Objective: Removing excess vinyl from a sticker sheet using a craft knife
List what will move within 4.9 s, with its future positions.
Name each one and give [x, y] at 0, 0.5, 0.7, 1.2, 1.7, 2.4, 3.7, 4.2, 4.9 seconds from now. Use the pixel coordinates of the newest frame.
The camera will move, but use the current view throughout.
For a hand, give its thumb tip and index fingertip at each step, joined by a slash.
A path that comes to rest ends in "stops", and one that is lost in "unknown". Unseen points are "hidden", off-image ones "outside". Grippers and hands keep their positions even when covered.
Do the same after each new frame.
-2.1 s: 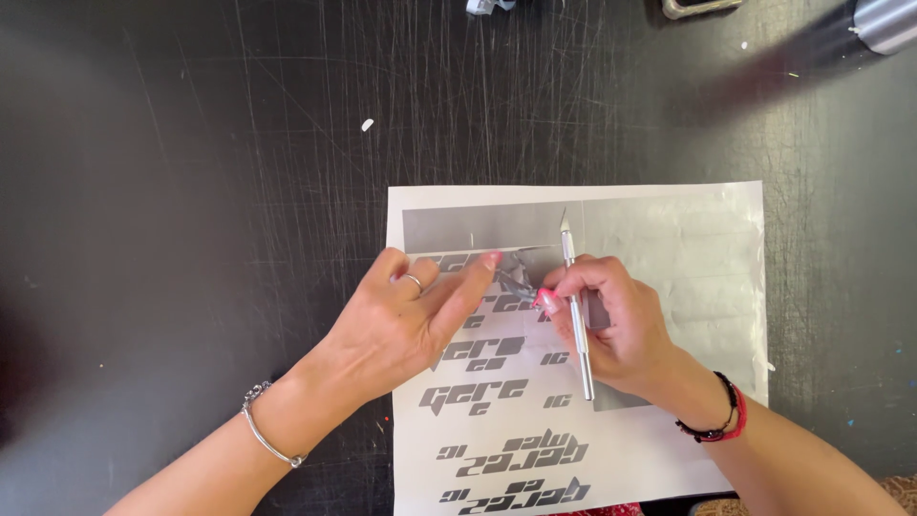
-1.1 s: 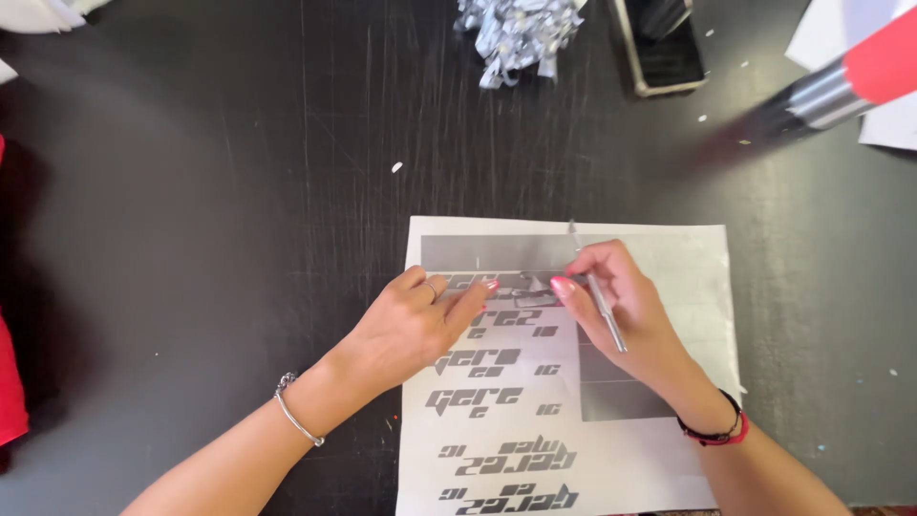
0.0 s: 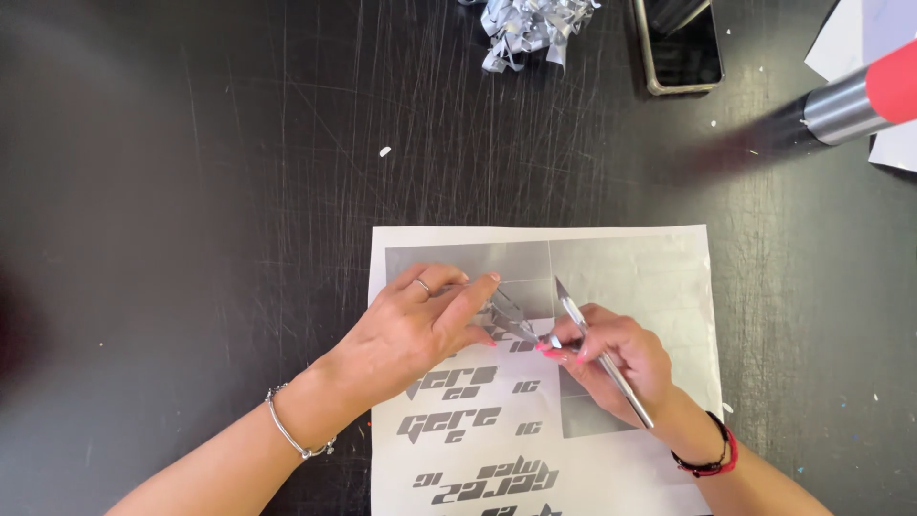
silver craft knife: [602, 354] [613, 336] [616, 336] [633, 330] [636, 319] [638, 322] [659, 310] [717, 348] outside
sticker sheet with silver lettering: [547, 387] [548, 388] [548, 391] [548, 392] [548, 392] [548, 360] [534, 396] [535, 392] [535, 377]
strip of excess silver vinyl: [516, 318] [519, 309] [519, 309] [534, 308] [543, 300] [551, 299] [572, 294] [602, 314] outside
left hand: [491, 334]/[498, 277] [489, 322]/[488, 275] [486, 320]/[491, 278] [487, 323]/[493, 293] [492, 334]/[501, 294] [493, 339]/[494, 312] [478, 317]/[484, 290] [495, 340]/[500, 292] [494, 340]/[499, 296]
right hand: [560, 352]/[581, 353] [569, 333]/[589, 333] [575, 332]/[591, 330] [601, 314]/[610, 321] [607, 304]/[615, 307] [581, 315]/[621, 306] [613, 302]/[645, 299] [656, 326]/[704, 338] outside

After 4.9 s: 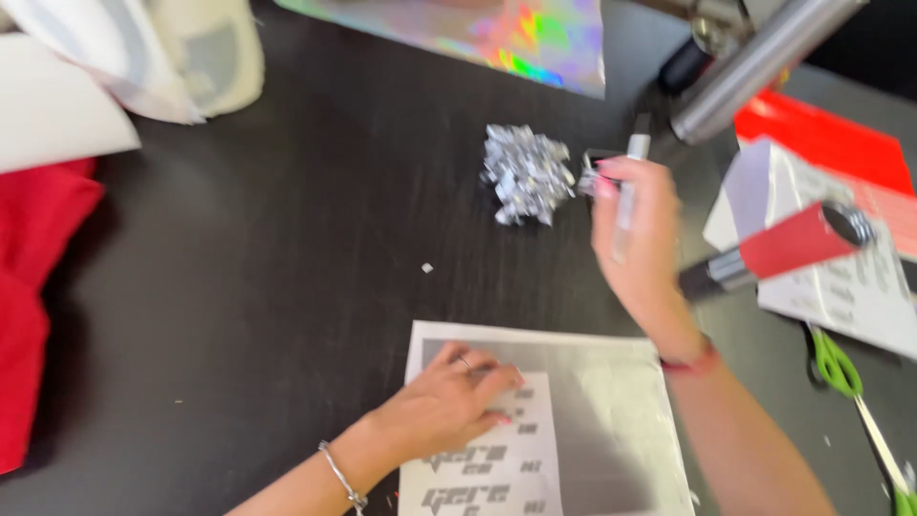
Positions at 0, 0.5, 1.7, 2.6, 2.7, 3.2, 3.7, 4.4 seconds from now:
silver craft knife: [629, 189] [570, 166] [624, 66] [666, 321] [826, 329] hidden hidden [708, 279]
sticker sheet with silver lettering: [545, 444] [542, 433] [541, 405] [518, 414] stops
strip of excess silver vinyl: [590, 175] [562, 154] [578, 133] [460, 299] [378, 246] [374, 296] [357, 333] [378, 291]
left hand: [506, 419]/[512, 381] [508, 418]/[513, 377] [509, 413]/[513, 377] [428, 299]/[452, 305] [380, 267]/[386, 268] [371, 253]/[371, 260] [348, 244]/[369, 298] [377, 246]/[395, 287]
right hand: [608, 184]/[609, 172] [539, 172]/[558, 154] [598, 41]/[616, 74] [667, 275]/[598, 249] [843, 309]/[827, 327] [746, 344]/[774, 377] [781, 325]/[796, 364] [731, 309]/[719, 321]

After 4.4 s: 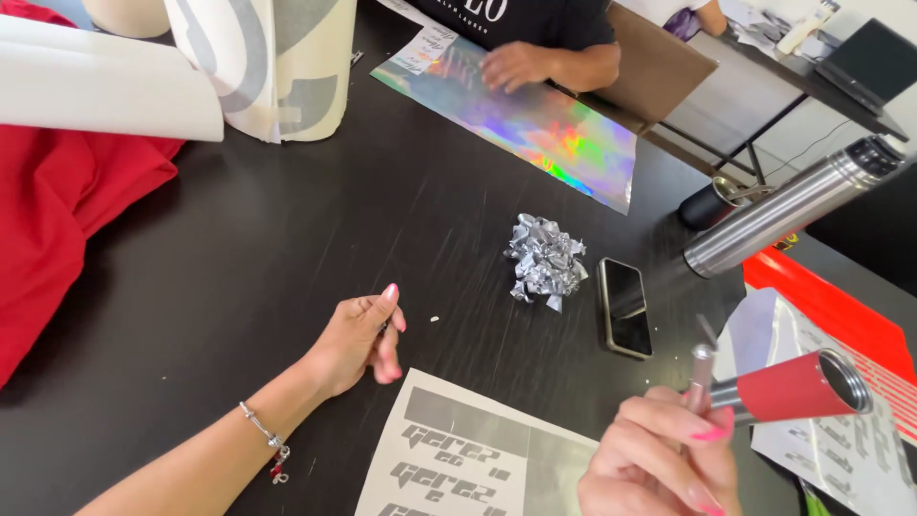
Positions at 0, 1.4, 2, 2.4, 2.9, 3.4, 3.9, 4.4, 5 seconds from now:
silver craft knife: [701, 376] [449, 350] [552, 293] outside outside [518, 343] [499, 341] [496, 345] [555, 409]
sticker sheet with silver lettering: [487, 462] [487, 462] [487, 462] [483, 505] outside outside [488, 480] [495, 477] [500, 499]
strip of excess silver vinyl: [384, 330] [424, 351] [529, 281] hidden hidden hidden hidden hidden hidden
strip of excess silver vinyl: [468, 421] [468, 421] [468, 421] [468, 421] [468, 421] [468, 421] [468, 421] [468, 421] [470, 386]
left hand: [396, 287]/[400, 330] [382, 289]/[456, 303] [443, 355]/[443, 353] [448, 412]/[432, 426] outside/[429, 477] [457, 447]/[438, 330] [444, 412]/[438, 325] [436, 389]/[442, 341] [431, 382]/[438, 343]
right hand: [720, 410]/[707, 417] [409, 380]/[425, 356] [531, 279]/[540, 284] outside/[581, 502] outside [508, 331]/[496, 349] [478, 336]/[474, 356] [478, 338]/[471, 359] [570, 405]/[548, 381]

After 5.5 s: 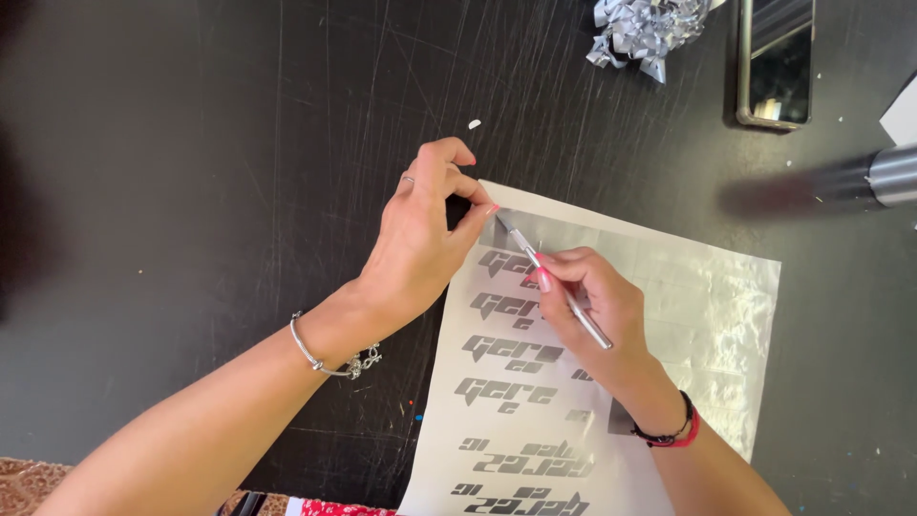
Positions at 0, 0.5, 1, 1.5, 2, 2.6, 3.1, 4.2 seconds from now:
silver craft knife: [552, 280] [555, 287] [577, 300] [591, 259] [553, 245] [544, 251] [559, 252] [589, 255]
strip of excess silver vinyl: [552, 235] [547, 236] [546, 236] [532, 234] [512, 247] [513, 233] [522, 234] [531, 242]
left hand: [482, 211]/[471, 163] [491, 232]/[486, 211] [496, 247]/[497, 226] [499, 231]/[488, 202] [498, 229]/[486, 185] [473, 224]/[483, 210] [473, 254]/[477, 250] [476, 255]/[498, 261]
right hand: [541, 279]/[542, 273] [540, 279]/[542, 282] [564, 283]/[563, 288] [556, 256]/[556, 237] [480, 259]/[525, 243] [507, 249]/[516, 250] [528, 258]/[529, 260] [557, 265]/[564, 251]

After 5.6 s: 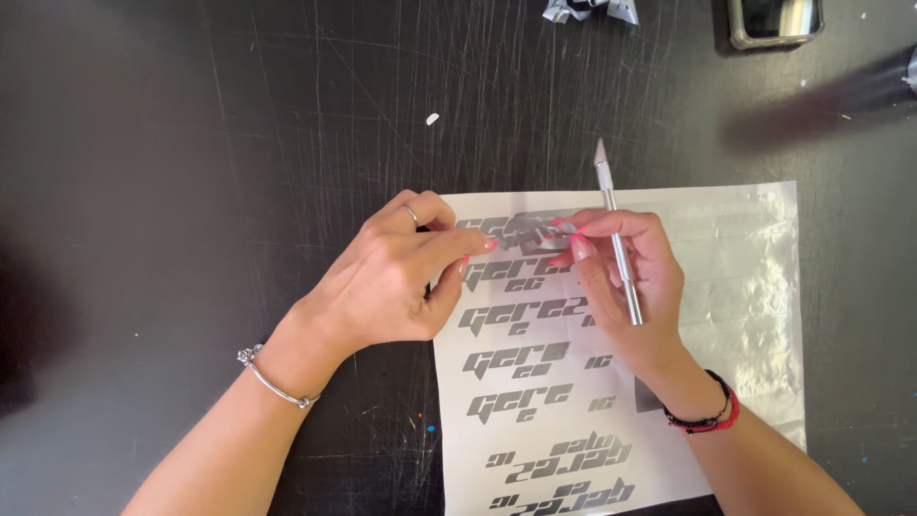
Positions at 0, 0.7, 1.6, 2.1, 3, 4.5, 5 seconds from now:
silver craft knife: [618, 234] [622, 227] [627, 226] [621, 228] [657, 236] [700, 192] [699, 201]
strip of excess silver vinyl: [536, 232] [544, 233] [542, 232] [546, 231] [554, 235] [595, 231] [593, 230]
left hand: [452, 257]/[486, 253] [478, 227]/[503, 226] [492, 247]/[495, 230] [482, 231]/[502, 230] [493, 248]/[496, 222] [466, 242]/[522, 229] [509, 244]/[545, 248]
right hand: [580, 245]/[588, 230] [583, 241]/[591, 226] [586, 247]/[594, 223] [584, 237]/[591, 222] [622, 248]/[632, 237] [681, 234]/[689, 205] [670, 228]/[681, 198]

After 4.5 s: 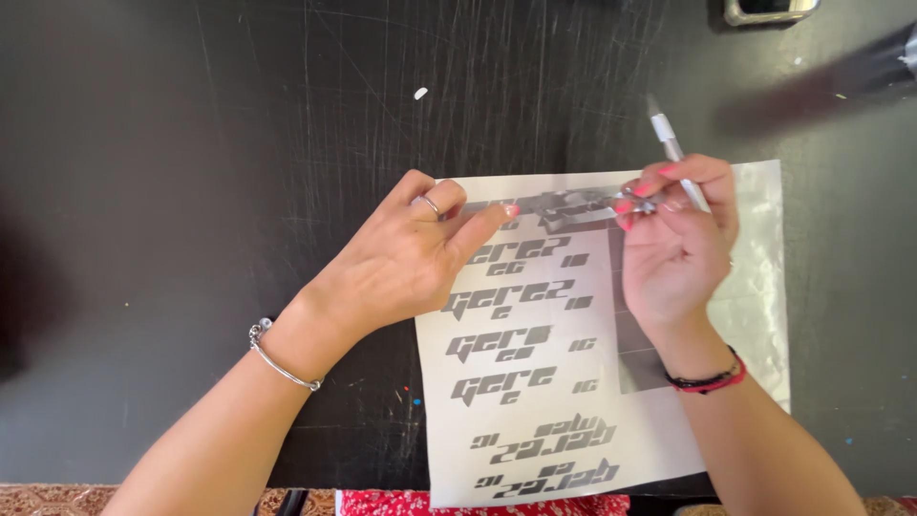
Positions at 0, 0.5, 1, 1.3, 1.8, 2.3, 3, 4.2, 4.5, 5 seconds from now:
silver craft knife: [683, 169] [682, 178] [677, 164] [686, 174] [678, 175] [684, 189] [724, 193] [706, 133] [713, 140] [730, 131]
sticker sheet with silver lettering: [602, 330] [601, 334] [599, 333] [597, 317] [599, 255] [591, 237] [593, 267] [601, 299] stops
strip of excess silver vinyl: [580, 209] [577, 207] [583, 205] [584, 206] [587, 209] [589, 221] [604, 210] [606, 188] [611, 185] [628, 165]
left hand: [449, 218]/[505, 205] [493, 220]/[528, 225] [499, 220]/[530, 216] [469, 234]/[494, 201] [504, 213]/[528, 181] [489, 212]/[515, 180] [535, 241]/[530, 203] [537, 238]/[533, 207] [530, 234]/[536, 203] [530, 231]/[536, 205]
right hand: [664, 212]/[673, 182] [654, 205]/[664, 174] [654, 190]/[669, 164] [660, 181]/[674, 169] [661, 198]/[666, 176] [667, 206]/[673, 191] [697, 200]/[716, 184] [692, 155]/[705, 121] [682, 153]/[704, 116] [704, 144]/[725, 105]

